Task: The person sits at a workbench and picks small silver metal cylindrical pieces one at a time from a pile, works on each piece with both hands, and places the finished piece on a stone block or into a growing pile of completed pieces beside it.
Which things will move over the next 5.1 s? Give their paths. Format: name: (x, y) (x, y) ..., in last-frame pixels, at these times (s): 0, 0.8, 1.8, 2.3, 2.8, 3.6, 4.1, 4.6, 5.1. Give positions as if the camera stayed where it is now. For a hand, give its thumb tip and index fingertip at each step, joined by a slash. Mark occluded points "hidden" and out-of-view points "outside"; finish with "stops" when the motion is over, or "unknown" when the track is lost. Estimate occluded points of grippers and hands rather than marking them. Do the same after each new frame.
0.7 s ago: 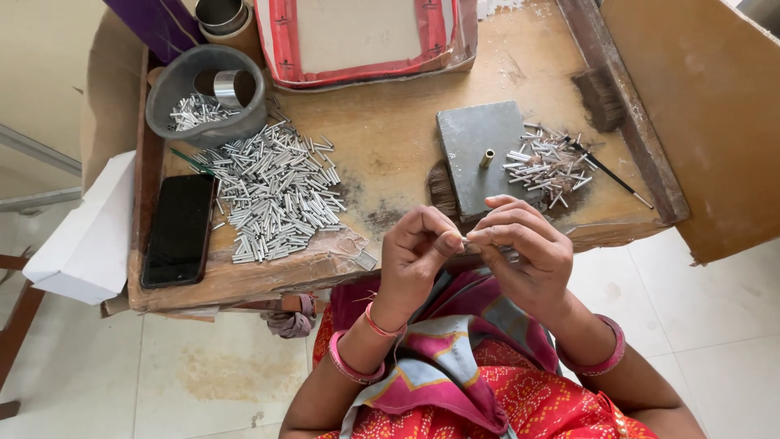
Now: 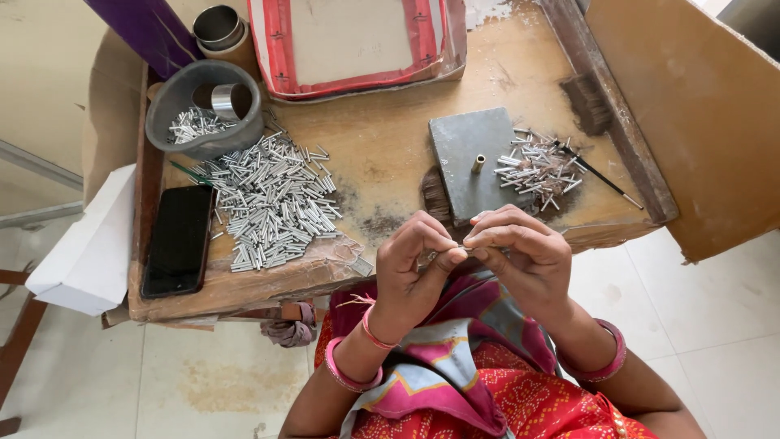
small silver metal tube: (464, 249) (535, 174) hidden hidden hidden hidden hidden hidden hidden
small tuft of brown bristles: hidden hidden hidden hidden (433, 204) (466, 240) (461, 252) (472, 242) (471, 230)
left hand: (465, 251)/(450, 252) (429, 190)/(424, 176) (399, 172)/(426, 162) (422, 207)/(422, 194) (427, 210)/(426, 202) (457, 238)/(452, 236) (455, 251)/(453, 249) (351, 214)/(354, 208) (464, 236)/(465, 227)
right hand: (471, 253)/(474, 242) (530, 178)/(540, 174) (439, 203)/(435, 196) (436, 203)/(435, 198) (444, 205)/(445, 198) (477, 261)/(475, 251) (473, 253)/(472, 243) (472, 244)/(477, 238) (487, 225)/(478, 229)

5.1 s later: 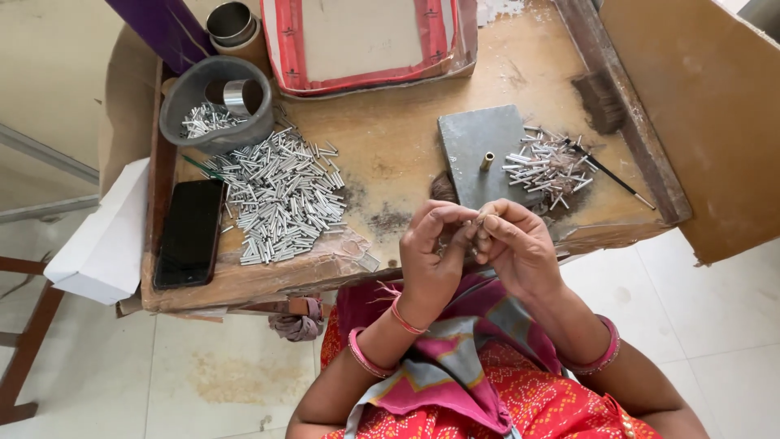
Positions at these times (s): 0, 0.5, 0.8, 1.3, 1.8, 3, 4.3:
small silver metal tube: (473, 221) (474, 231) (475, 236) (482, 240) (478, 238) (481, 241) (492, 248)
left hand: (472, 226)/(473, 217) (466, 247)/(474, 229) (472, 251)/(483, 239) (477, 245)/(467, 241) (474, 245)/(466, 242) (476, 243)/(465, 241) (487, 248)/(476, 255)
right hand: (496, 216)/(486, 220) (493, 241)/(477, 229) (496, 248)/(491, 236) (505, 241)/(501, 238) (492, 245)/(488, 235) (496, 243)/(499, 233) (498, 250)/(503, 241)

